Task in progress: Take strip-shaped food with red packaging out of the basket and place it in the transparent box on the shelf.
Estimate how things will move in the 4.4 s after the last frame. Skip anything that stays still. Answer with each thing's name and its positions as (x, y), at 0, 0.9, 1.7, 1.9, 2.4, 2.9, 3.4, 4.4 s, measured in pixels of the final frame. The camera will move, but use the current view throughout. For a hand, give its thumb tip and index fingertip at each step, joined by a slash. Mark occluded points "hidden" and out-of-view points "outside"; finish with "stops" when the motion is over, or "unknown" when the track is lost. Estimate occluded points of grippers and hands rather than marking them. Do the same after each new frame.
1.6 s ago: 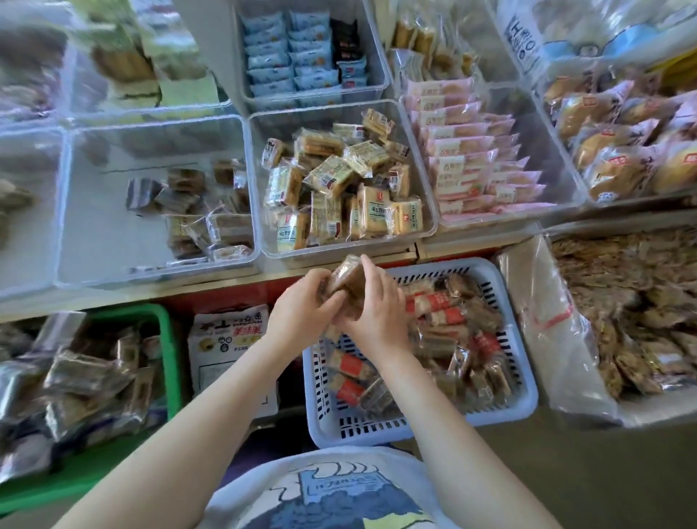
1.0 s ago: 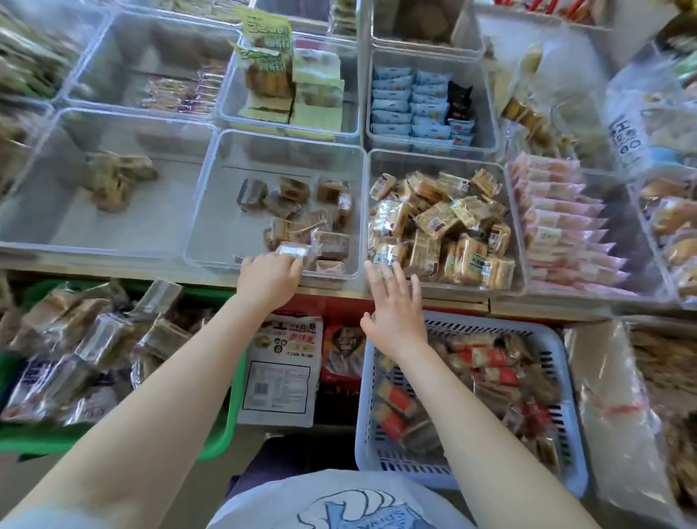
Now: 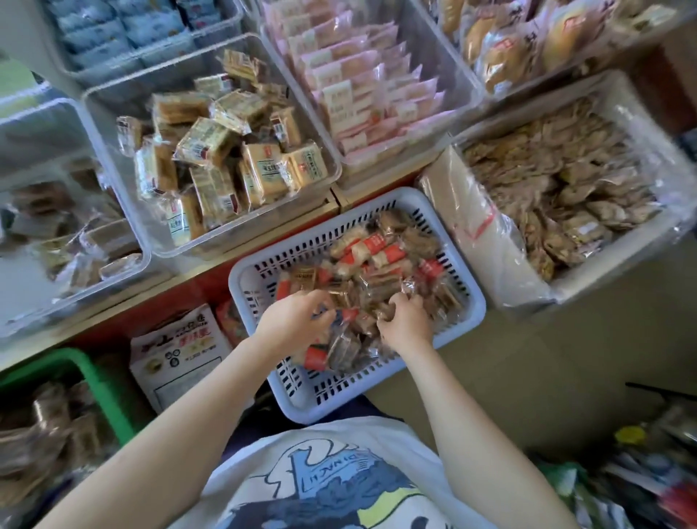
clear-wrapped brown cracker pack: (386, 312) (85, 254) (1, 306) stops
clear-wrapped brown cracker pack: hidden hidden (368, 274) (368, 274) (352, 268) (77, 259) (45, 267) (45, 267)
left hand: (334, 305)/(332, 299) (65, 278)/(37, 255) (305, 276)/(307, 274) (322, 270)/(325, 267) (326, 275)/(316, 253) (66, 279)/(40, 253) (14, 306)/outside (282, 308)/(277, 288)
right hand: (381, 316)/(392, 305) (183, 284)/(158, 236) (381, 286)/(381, 252) (393, 295)/(382, 257) (362, 277)/(362, 250) (152, 259)/(127, 209) (135, 297)/(121, 252) (337, 304)/(343, 288)

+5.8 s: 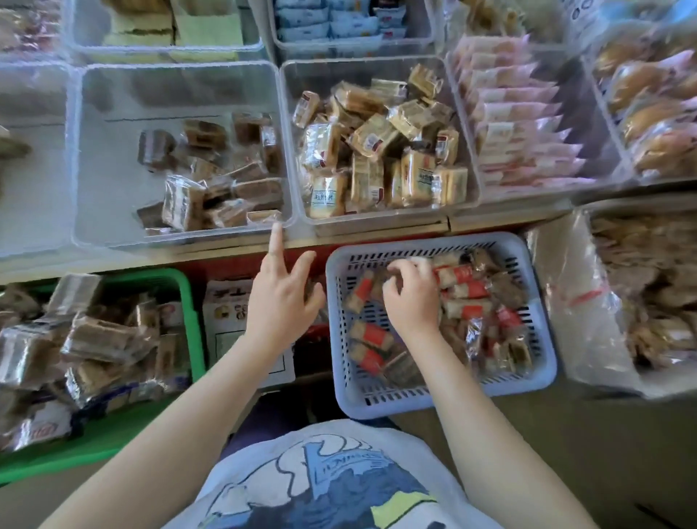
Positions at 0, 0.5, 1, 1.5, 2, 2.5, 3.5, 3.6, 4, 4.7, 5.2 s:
clear-wrapped brown cracker pack: (401, 366) (401, 368) (377, 275) (205, 181) (197, 207) stops
clear-wrapped brown cracker pack: hidden hidden hidden hidden hidden (436, 344) (367, 278) (336, 262) (170, 181) (138, 211) (138, 211)
left hand: (317, 285)/(307, 256) (376, 330)/(374, 307) (379, 292)/(370, 260) (194, 201)/(182, 170) (274, 256)/(271, 242) (402, 321)/(393, 303) (378, 290)/(368, 269) (342, 272)/(335, 258) (173, 206)/(144, 181) (312, 290)/(304, 262) (344, 296)/(340, 273)
right hand: (394, 278)/(390, 270) (414, 366)/(407, 345) (382, 286)/(385, 266) (272, 241)/(286, 191) (310, 247)/(311, 208) (429, 350)/(456, 334) (377, 286)/(382, 270) (349, 259)/(349, 247) (290, 253)/(298, 199) (382, 278)/(383, 267) (379, 303)/(398, 268)

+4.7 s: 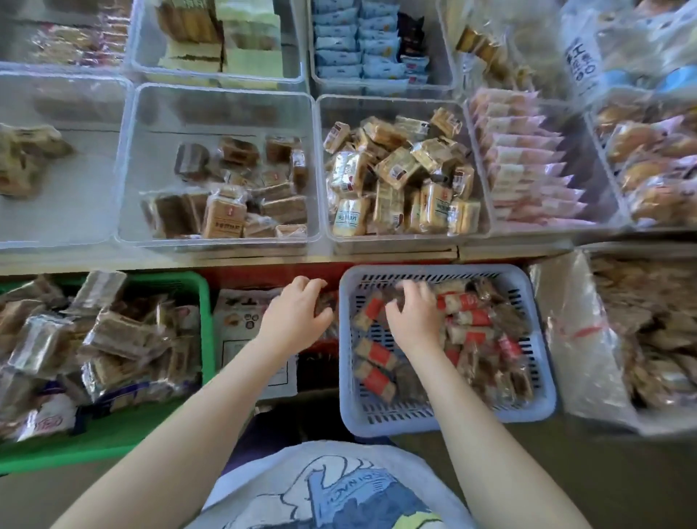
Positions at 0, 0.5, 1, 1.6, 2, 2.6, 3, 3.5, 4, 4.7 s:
clear-wrapped brown cracker pack: hidden (390, 310) (369, 277) (283, 203) (289, 207) stops
clear-wrapped brown cracker pack: hidden hidden (415, 379) (415, 379) (415, 379) (415, 379) (415, 357) (340, 231) (290, 181) (275, 171)
left hand: (329, 304)/(323, 276) (357, 312)/(354, 290) (354, 294)/(351, 266) (288, 224)/(287, 203) (353, 279)/(349, 263) (409, 355)/(411, 329) (394, 349)/(395, 324) (361, 240)/(348, 220) (320, 220)/(301, 194) (411, 348)/(413, 326)
right hand: (396, 298)/(396, 287) (386, 323)/(407, 291) (366, 285)/(372, 251) (331, 264)/(337, 222) (397, 302)/(400, 277) (410, 381)/(424, 352) (409, 362)/(421, 346) (396, 244)/(407, 219) (388, 258)/(388, 229) (418, 369)/(447, 339)

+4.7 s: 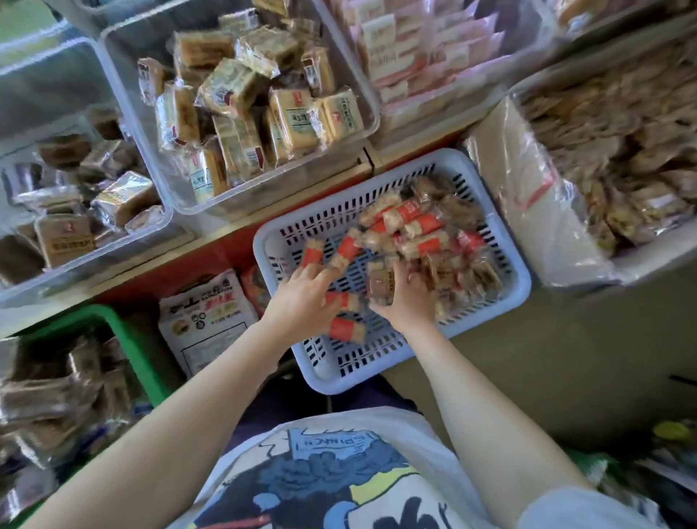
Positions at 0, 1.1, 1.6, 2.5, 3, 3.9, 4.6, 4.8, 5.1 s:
clear-wrapped brown cracker pack: (380, 284) (97, 194) stops
clear-wrapped brown cracker pack: hidden hidden hidden (362, 243) (175, 193) (67, 158) stops
clear-wrapped brown cracker pack: hidden hidden hidden hidden hidden hidden (471, 251) (453, 234) (353, 222)
left hand: (339, 291)/(339, 265) (130, 220)/(99, 194) (309, 247)/(310, 223) (339, 251)/(332, 205) (141, 221)/(92, 182) (324, 248)/(316, 228) (377, 265)/(369, 244) (373, 263)/(367, 244) (347, 250)/(320, 197)
right hand: (373, 302)/(395, 259) (252, 220)/(228, 176) (355, 232)/(355, 215) (366, 259)/(365, 220) (192, 219)/(156, 138) (392, 232)/(412, 199) (447, 259)/(467, 238) (430, 230)/(442, 219) (370, 183)/(351, 191)

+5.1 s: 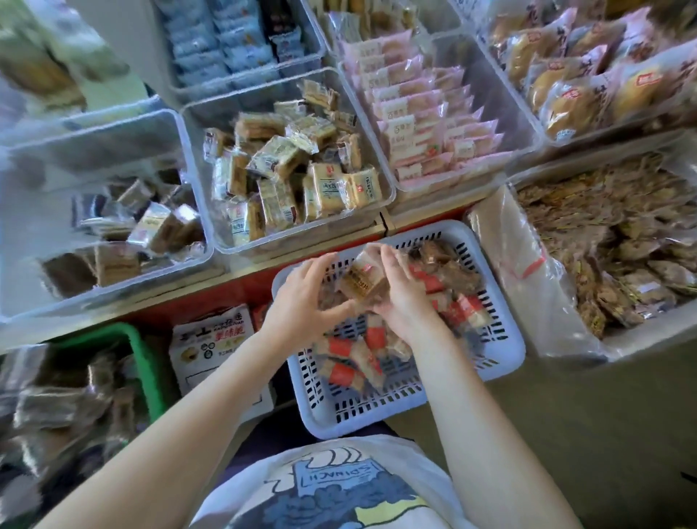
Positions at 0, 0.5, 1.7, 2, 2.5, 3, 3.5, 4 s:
clear-wrapped brown cracker pack: (363, 275) (120, 230) (117, 237) stops
clear-wrapped brown cracker pack: hidden hidden (328, 309) (281, 277) (147, 197) (166, 188) stops
clear-wrapped brown cracker pack: hidden hidden (454, 276) (454, 276) (454, 276) (454, 276) (478, 268) (335, 253)
left hand: (355, 298)/(336, 251) (133, 257)/(92, 206) (265, 321)/(262, 307) (260, 282)/(243, 253) (120, 222)/(111, 184) (247, 245)/(247, 235) (360, 282)/(357, 265) (350, 243)/(334, 226)
right hand: (381, 244)/(363, 248) (222, 250)/(225, 228) (320, 289)/(318, 288) (280, 261)/(270, 270) (248, 266)/(237, 237) (311, 257)/(304, 254) (462, 280)/(469, 260) (356, 266)/(345, 242)

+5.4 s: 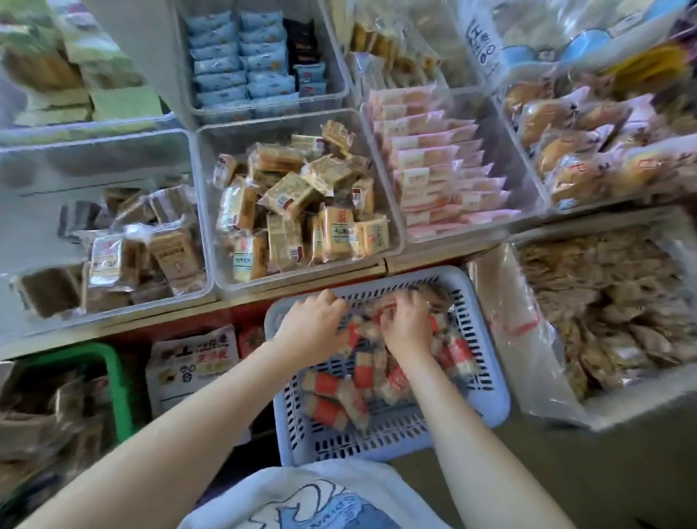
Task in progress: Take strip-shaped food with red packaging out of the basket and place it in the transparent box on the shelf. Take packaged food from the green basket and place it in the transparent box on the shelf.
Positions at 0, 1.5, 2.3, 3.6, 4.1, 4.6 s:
clear-wrapped brown cracker pack: (435, 297) (106, 266) hidden (73, 278) (73, 278) hidden
clear-wrapped brown cracker pack: hidden hidden hidden (22, 427) outside (2, 285)
left hand: (345, 324)/(341, 308) (46, 305)/(3, 259) (27, 327)/outside outside outside outside
right hand: (387, 313)/(391, 302) (100, 286)/(119, 258) (8, 290)/(32, 251) (7, 445)/(42, 399) outside outside/(14, 309)

